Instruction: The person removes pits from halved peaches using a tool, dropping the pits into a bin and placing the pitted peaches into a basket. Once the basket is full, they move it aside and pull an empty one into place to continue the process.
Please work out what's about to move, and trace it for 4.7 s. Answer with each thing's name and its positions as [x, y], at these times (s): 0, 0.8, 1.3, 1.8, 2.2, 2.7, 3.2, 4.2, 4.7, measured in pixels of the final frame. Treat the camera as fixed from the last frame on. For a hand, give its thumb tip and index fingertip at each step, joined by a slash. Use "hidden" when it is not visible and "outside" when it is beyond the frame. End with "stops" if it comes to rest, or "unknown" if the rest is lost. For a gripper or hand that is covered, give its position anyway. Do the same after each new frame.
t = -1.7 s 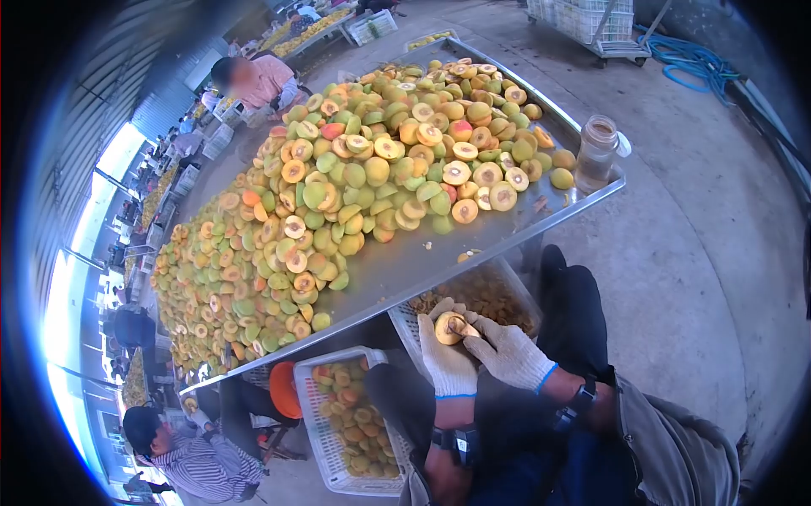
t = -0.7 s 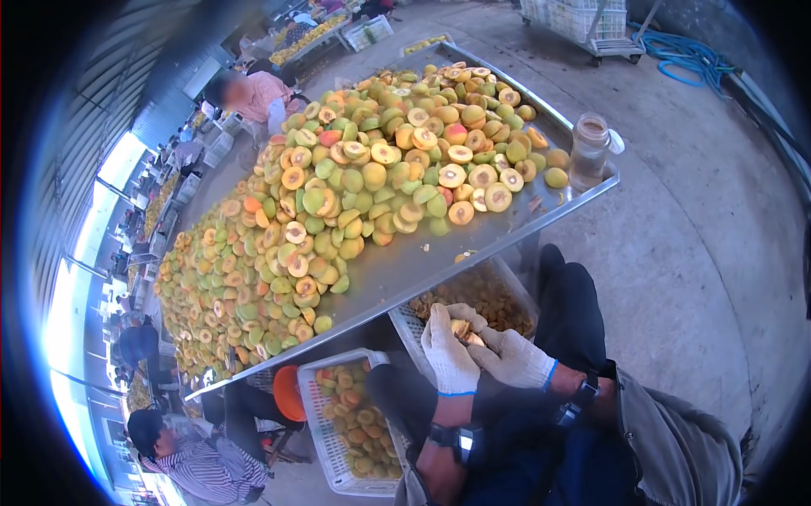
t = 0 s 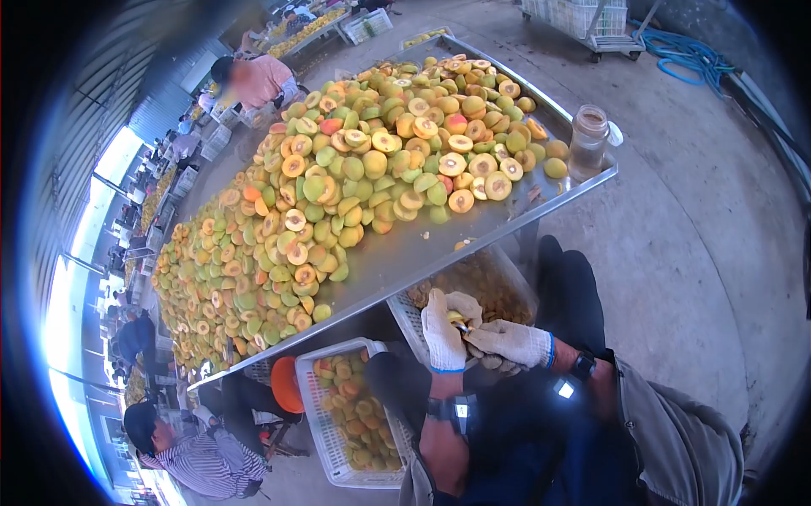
small metal pitting tool: [466, 328] [474, 304] [488, 286] [481, 295] [489, 282] [459, 326] [462, 313] [462, 327] [461, 326]
yellow-green peach half: hidden hidden hidden [388, 225] [405, 314] [438, 328] [448, 326] stops
left hand: [429, 292]/[465, 313] [297, 389]/[293, 388] [400, 220]/[393, 219] [403, 219]/[400, 218] [402, 311]/[405, 295] [420, 324]/[431, 307] [432, 319]/[446, 299] [415, 322]/[441, 305] [416, 312]/[440, 302]
right hand: [470, 336]/[483, 358] [478, 305]/[482, 328] [492, 291]/[491, 312] [482, 303]/[487, 318] [490, 293]/[489, 308] [457, 337]/[471, 333] [458, 327]/[462, 313] [462, 338]/[465, 328] [461, 336]/[464, 324]

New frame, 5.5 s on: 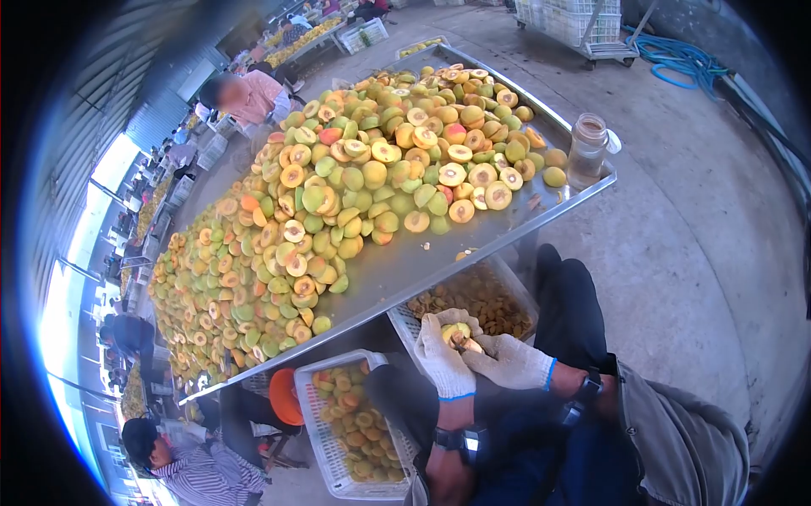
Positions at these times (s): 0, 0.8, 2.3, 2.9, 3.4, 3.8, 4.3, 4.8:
small metal pitting tool: [469, 344] [478, 348] [482, 357] [483, 320] [479, 319] [489, 313] [482, 323] [467, 308]
yellow-green peach half: [455, 334] [468, 335] [474, 340] [348, 385] hidden hidden hidden hidden
yellow-orange peach half: [417, 221] [417, 221] [417, 221] [417, 221] [417, 221] [417, 221] [425, 229] [430, 307]
left hand: [426, 318]/[456, 317] [442, 309]/[476, 319] [444, 312]/[485, 324] [344, 380]/[339, 371] [340, 369]/[341, 365] [405, 226]/[396, 226] [424, 225]/[422, 228] [406, 309]/[418, 291]
right hand: [466, 356]/[468, 352] [474, 361]/[480, 381] [486, 361]/[508, 377] [487, 324]/[491, 345] [483, 316]/[487, 340] [485, 318]/[487, 337] [480, 325]/[481, 337] [471, 315]/[475, 329]

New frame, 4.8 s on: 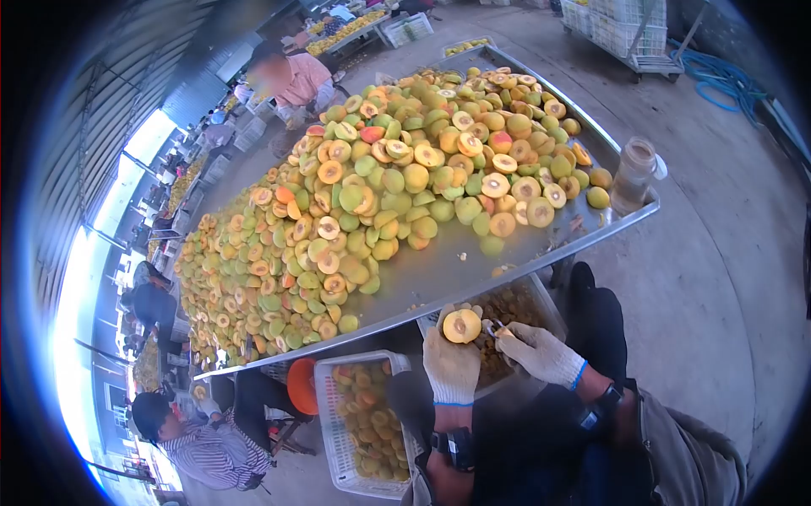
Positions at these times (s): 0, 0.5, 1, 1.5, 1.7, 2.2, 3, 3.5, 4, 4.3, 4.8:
small metal pitting tool: [498, 330] [489, 340] [488, 349] [498, 353] [497, 355] [499, 355] [489, 364] [516, 336] [578, 253] [595, 248] [570, 255]
yellow-orange peach half: [461, 326] [471, 342] [475, 348] [487, 345] [488, 346] [493, 343] [476, 348] hidden hidden hidden hidden
green-skinned peach half: [492, 244] [492, 244] [492, 244] [492, 244] [492, 244] [492, 244] [492, 244] [492, 244] [492, 244] [498, 235] [467, 242]
left hand: [437, 324]/[451, 307] [454, 339]/[466, 318] [462, 332]/[476, 328] [466, 324]/[486, 327] [468, 323]/[493, 332] [474, 315]/[503, 333] [460, 323]/[482, 338] [317, 404]/[333, 399] [426, 293]/[424, 286] [503, 239]/[497, 228] [467, 236]/[472, 245]
right hand: [502, 339]/[504, 352] [492, 351]/[494, 355] [488, 358]/[491, 355] [493, 365]/[498, 369] [493, 364]/[498, 382] [491, 363]/[504, 388] [494, 363]/[506, 386] [504, 338]/[520, 342] [576, 259]/[557, 275] [603, 250]/[579, 259] [579, 256]/[555, 267]

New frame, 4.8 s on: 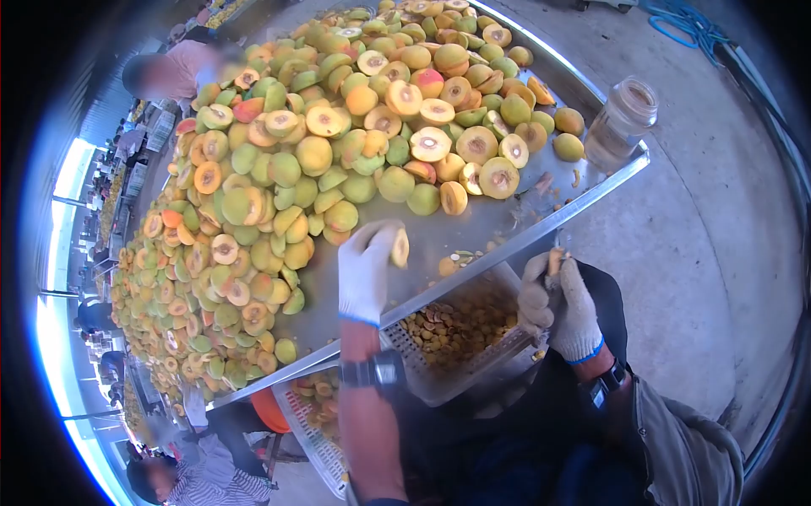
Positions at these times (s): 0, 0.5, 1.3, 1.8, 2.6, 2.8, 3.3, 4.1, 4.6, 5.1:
small metal pitting tool: [555, 256] [447, 386] [449, 403] [460, 406] [470, 363] [479, 352] [504, 322] [522, 306] [477, 328] [447, 374]
green-skinned peach half: [398, 247] [423, 378] [433, 400] [449, 405] [323, 437] hidden hidden hidden hidden hidden
orange peach half: [452, 197] [452, 197] [452, 197] [452, 197] [452, 197] [452, 197] [455, 196] [475, 295] [448, 330] [421, 365]
left hand: [397, 234]/[406, 241] [375, 369]/[415, 347] [387, 398]/[426, 382] [405, 384]/[460, 393] [293, 438]/[306, 425] [292, 451]/[301, 452] [461, 204]/[439, 189] [458, 295]/[468, 276] [427, 329]/[445, 316] [406, 372]/[418, 353]
right hand: [569, 257]/[533, 274] [456, 402]/[462, 392] [451, 417]/[449, 382] [460, 419]/[470, 424] [475, 370]/[479, 382] [480, 364]/[484, 379] [502, 330]/[499, 348] [521, 317]/[503, 321] [480, 342]/[469, 342] [452, 391]/[458, 377]

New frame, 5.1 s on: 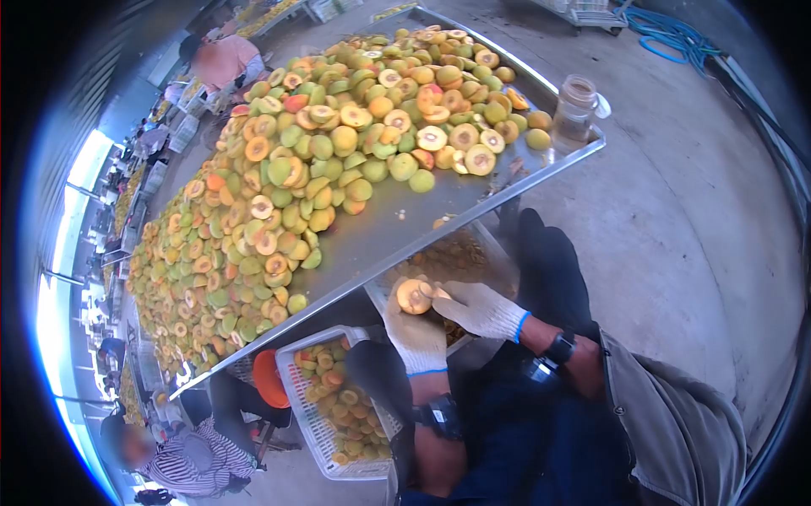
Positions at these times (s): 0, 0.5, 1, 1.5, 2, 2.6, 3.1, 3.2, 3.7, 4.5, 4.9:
small metal pitting tool: [435, 292] [434, 309] [437, 312] [438, 314] [444, 304] [434, 318] [430, 313] [429, 315] [429, 320] [436, 328] [440, 327]
orange peach half: [414, 296] [418, 307] [425, 307] [426, 307] [419, 307] [415, 320] [417, 313] [415, 315] [417, 316] [423, 321] [428, 320]
left hand: [401, 290]/[412, 278] [395, 295]/[408, 283] [400, 295]/[422, 284] [403, 293]/[423, 288] [403, 302]/[413, 285] [378, 315]/[411, 299] [389, 308]/[407, 288] [384, 311]/[406, 292] [383, 305]/[412, 293] [393, 295]/[421, 304] [404, 297]/[432, 305]
right hand: [437, 302]/[444, 302] [438, 323]/[440, 308] [437, 321]/[443, 312] [438, 321]/[441, 322] [444, 312]/[446, 321] [439, 329]/[451, 326] [432, 326]/[438, 314] [431, 328]/[436, 314] [429, 327]/[439, 320] [435, 339]/[439, 338] [441, 340]/[441, 342]

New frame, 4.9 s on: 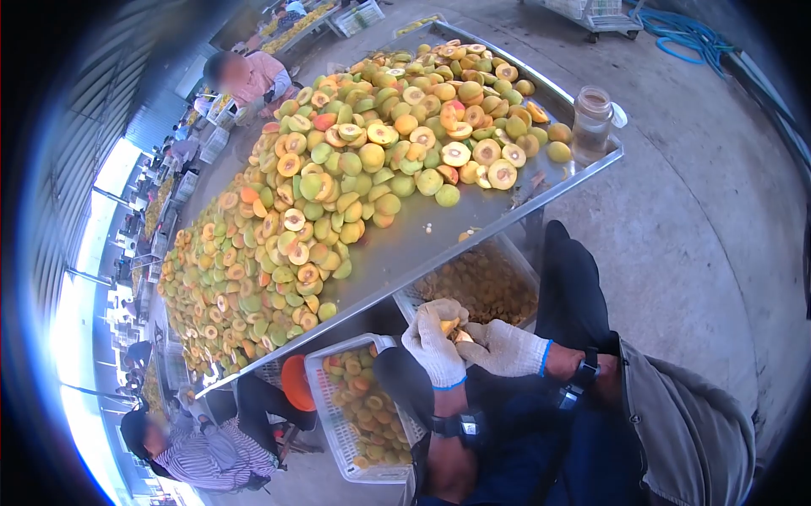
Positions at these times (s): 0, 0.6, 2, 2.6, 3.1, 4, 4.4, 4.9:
small metal pitting tool: [460, 335] [464, 337] [471, 290] [463, 300] [463, 302] [458, 312] [457, 317] [465, 324]
orange peach half: [449, 328] [454, 327] [338, 399] hidden hidden hidden hidden hidden
pale green peach half: [342, 268] [342, 268] [342, 268] [342, 268] [345, 264] [443, 309] [443, 314] [454, 315]
left hand: [426, 306]/[452, 314] [430, 309]/[457, 315] [318, 395]/[331, 387] [324, 287]/[328, 296] [345, 263]/[347, 264] [414, 307]/[430, 287] [415, 305]/[435, 292] [428, 298]/[450, 294]
right hand: [461, 347]/[462, 349] [463, 346]/[468, 355] [474, 293]/[482, 317] [462, 311]/[472, 324] [460, 311]/[467, 318] [461, 326]/[467, 321] [459, 326]/[460, 320] [464, 331]/[471, 335]

